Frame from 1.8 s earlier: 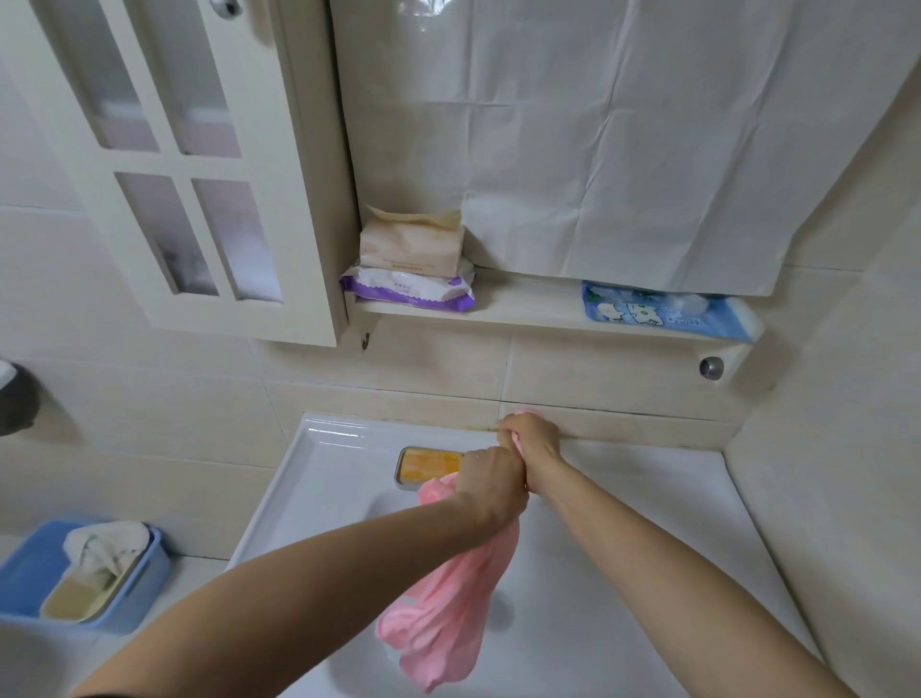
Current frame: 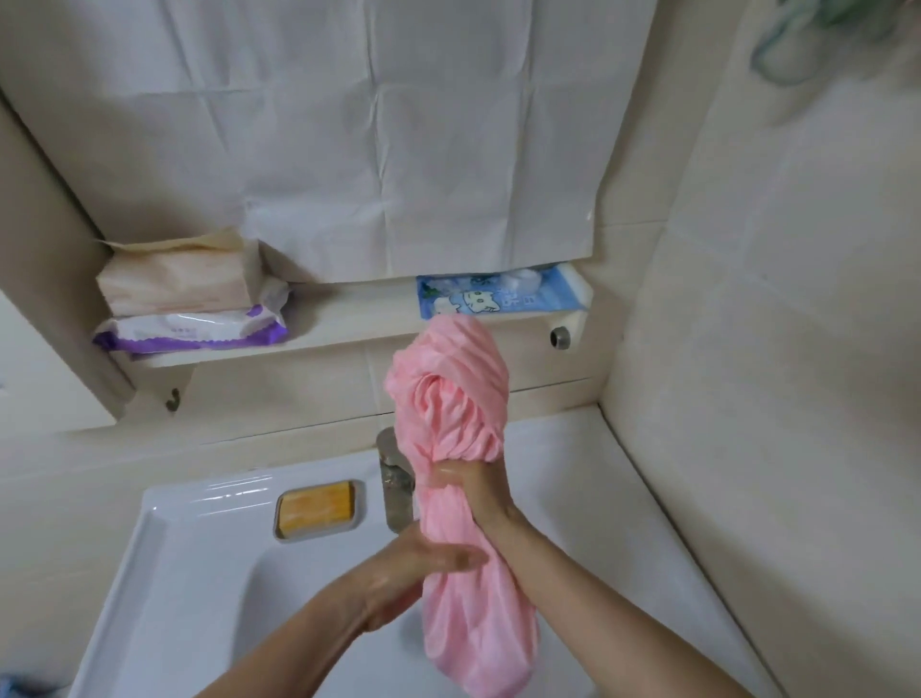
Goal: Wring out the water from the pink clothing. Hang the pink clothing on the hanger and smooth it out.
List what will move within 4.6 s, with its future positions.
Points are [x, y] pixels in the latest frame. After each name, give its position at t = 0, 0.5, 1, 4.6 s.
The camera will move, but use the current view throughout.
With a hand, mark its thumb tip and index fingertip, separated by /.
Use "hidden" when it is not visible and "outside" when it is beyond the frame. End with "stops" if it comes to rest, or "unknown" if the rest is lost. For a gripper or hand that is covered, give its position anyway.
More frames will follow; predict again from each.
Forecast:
pink satin robe: [460, 482] [409, 455] [356, 404] hidden
left hand: [487, 578]/[493, 524] [424, 529]/[423, 536] [411, 504]/[399, 504] unknown

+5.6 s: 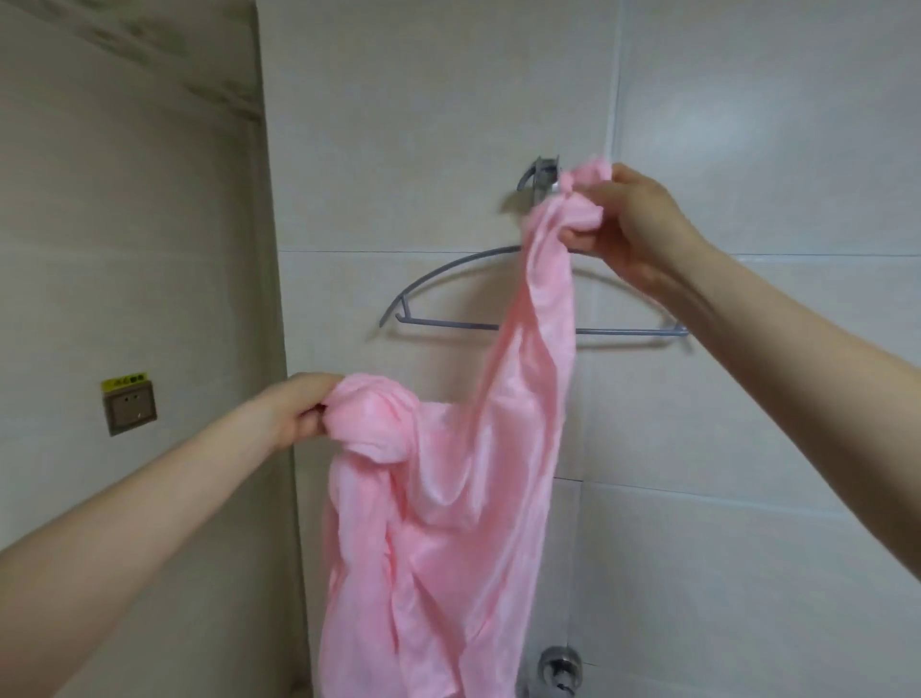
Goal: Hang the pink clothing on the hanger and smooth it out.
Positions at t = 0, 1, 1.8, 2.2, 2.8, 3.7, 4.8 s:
pink satin robe: [446, 496] [334, 539] [347, 540] [337, 540] [342, 558] [362, 545] [434, 485]
left hand: [362, 391]/[373, 395] [317, 309]/[339, 305] [266, 330]/[265, 353] [235, 306]/[230, 343] [238, 344]/[222, 381] [393, 329]/[389, 327] [286, 301]/[309, 293]
right hand: [571, 194]/[567, 181] [416, 335]/[421, 287] [404, 390]/[394, 390] [463, 395]/[454, 389] [439, 398]/[447, 406] [371, 452]/[386, 446] [563, 341]/[557, 329]

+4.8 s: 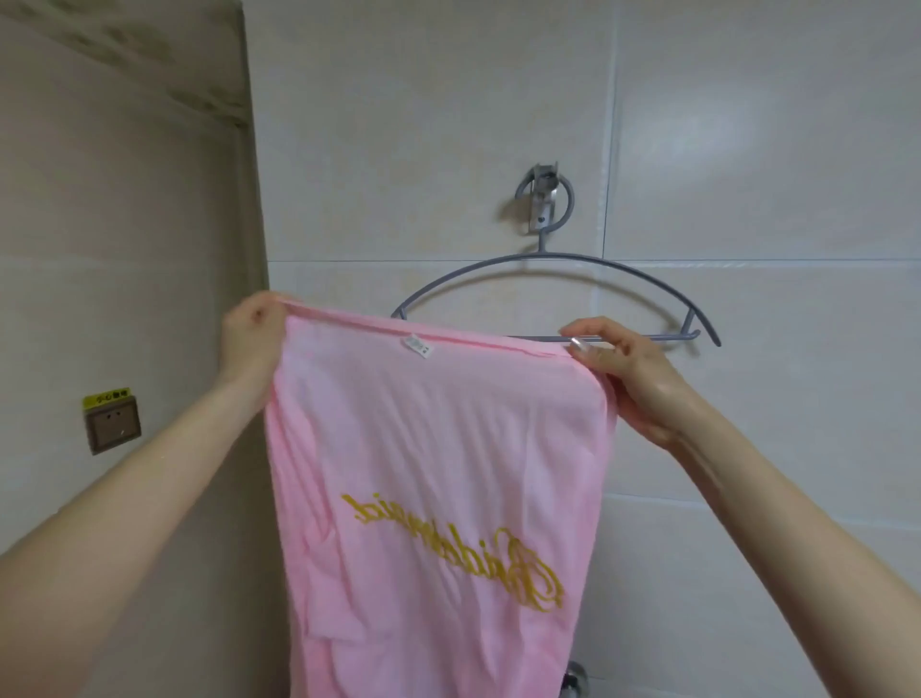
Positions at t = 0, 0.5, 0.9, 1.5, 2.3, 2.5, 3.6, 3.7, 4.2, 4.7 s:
pink satin robe: [436, 504] [419, 499] [472, 522] [521, 461] [538, 457] [518, 446] [525, 436] [527, 432] [548, 423] [540, 421]
left hand: [278, 314]/[301, 305] [320, 318]/[326, 331] [362, 391]/[361, 392] [437, 273]/[435, 278] [421, 326]/[429, 324] [410, 303]/[409, 312] [419, 301]/[410, 289] [411, 283]/[403, 292] [448, 264]/[462, 275] [480, 317]/[447, 265]
right hand: [566, 352]/[560, 340] [560, 339]/[524, 331] [591, 402]/[578, 401] [638, 317]/[623, 328] [669, 385]/[667, 360] [668, 370]/[673, 371] [622, 302]/[624, 276] [635, 291]/[629, 281] [678, 313]/[676, 305] [601, 264]/[600, 268]

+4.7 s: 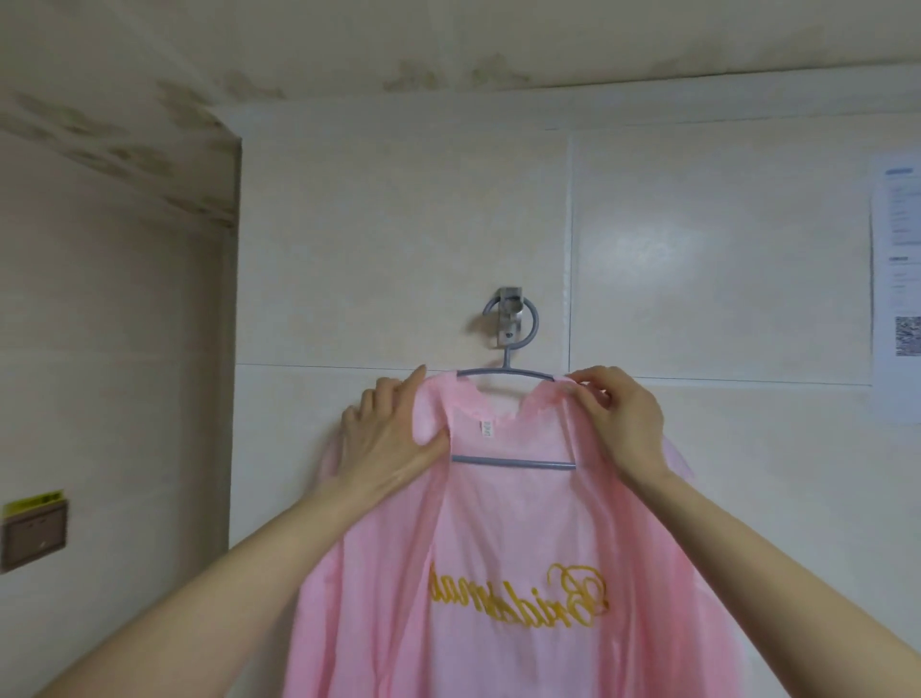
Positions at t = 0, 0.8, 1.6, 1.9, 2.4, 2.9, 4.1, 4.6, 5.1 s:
pink satin robe: [511, 550] [499, 579] [519, 649] [500, 676] [473, 662] [471, 661] [475, 675] [480, 670] [471, 671]
left hand: [448, 435]/[417, 376] [448, 531]/[409, 426] [327, 682]/[321, 643] [213, 673]/[208, 658] [153, 682]/[154, 660] outside/[114, 690] outside outside outside
right hand: [568, 382]/[567, 385] [574, 484]/[600, 425] [455, 552]/[442, 571] [436, 599]/[462, 622] [444, 573]/[450, 590] [396, 662]/[401, 672] [366, 665]/[374, 652] [349, 696]/[346, 645] [351, 696]/[331, 680]

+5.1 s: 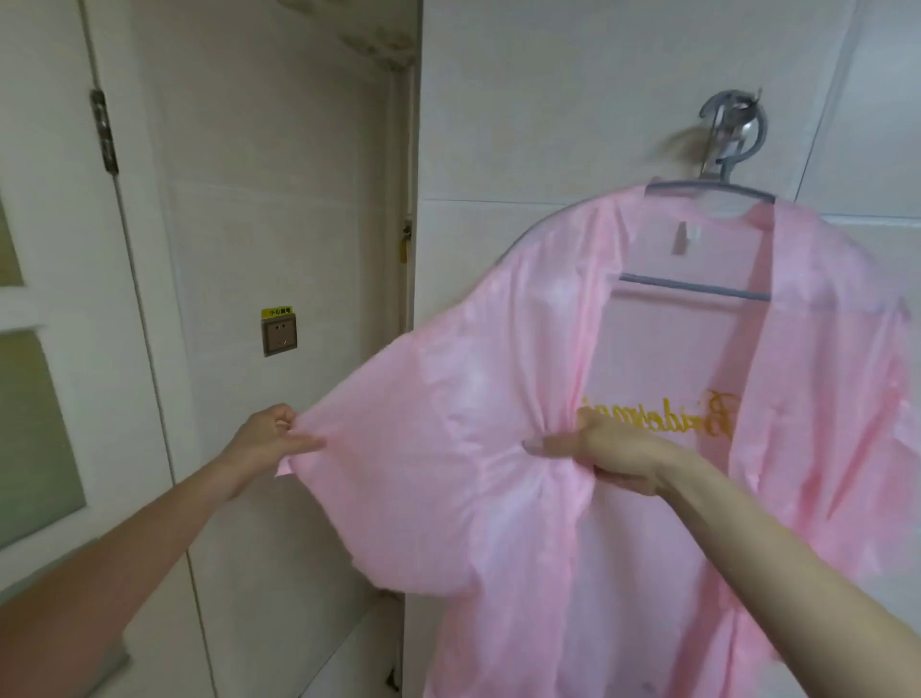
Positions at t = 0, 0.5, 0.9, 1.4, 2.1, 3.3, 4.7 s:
left hand: [329, 449]/[302, 440] [295, 449]/[300, 460] [278, 438]/[283, 431] [263, 440]/[259, 450] [251, 448]/[258, 449] [220, 444]/[223, 404] [244, 408]/[242, 424]
right hand: [530, 454]/[513, 442] [520, 448]/[510, 446] [534, 455]/[521, 433] [527, 453]/[522, 433] [532, 453]/[526, 441] [586, 476]/[588, 482] [635, 538]/[660, 547]

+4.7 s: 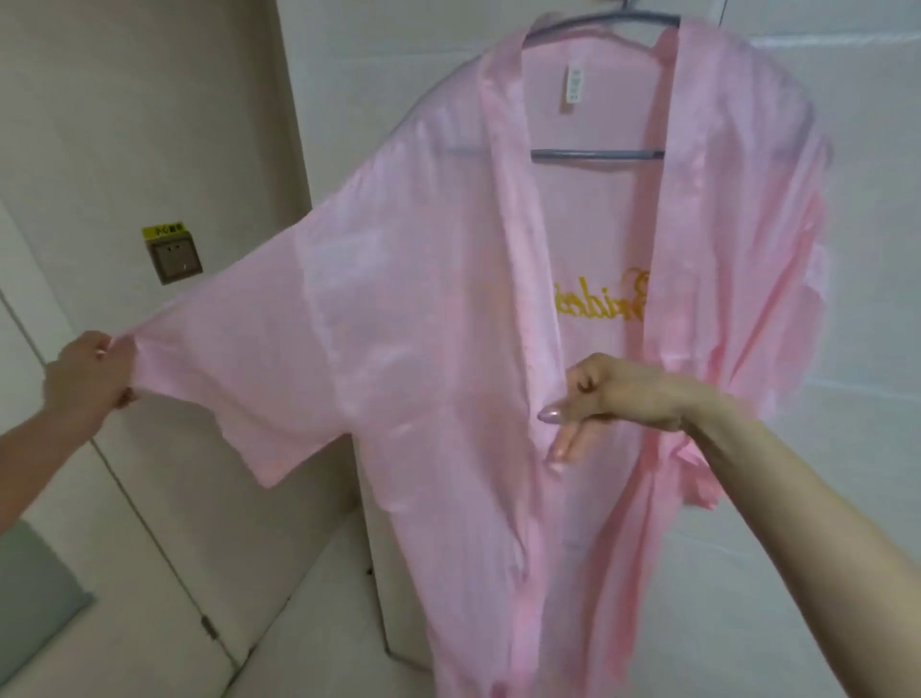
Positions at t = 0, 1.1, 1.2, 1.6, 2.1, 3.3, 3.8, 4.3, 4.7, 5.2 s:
pink satin robe: [540, 345] [574, 356] [573, 355] [556, 359] [547, 377] [540, 384] [528, 383] [548, 362] [566, 348] [580, 352]
left hand: [121, 339]/[126, 357] [415, 425]/[408, 418] [375, 400]/[380, 399] [382, 408]/[419, 411] [316, 417]/[299, 401] [274, 429]/[254, 393] [265, 424]/[254, 384] [292, 423]/[294, 423] [704, 349]/[669, 311] [634, 359]/[635, 347]
right hand: [548, 421]/[568, 425] [521, 466]/[537, 474] [510, 488]/[525, 492] [523, 495]/[544, 506] [532, 514]/[548, 539] [514, 544]/[522, 569] [518, 491]/[535, 497] [573, 455]/[572, 477] [754, 385]/[771, 384] outside

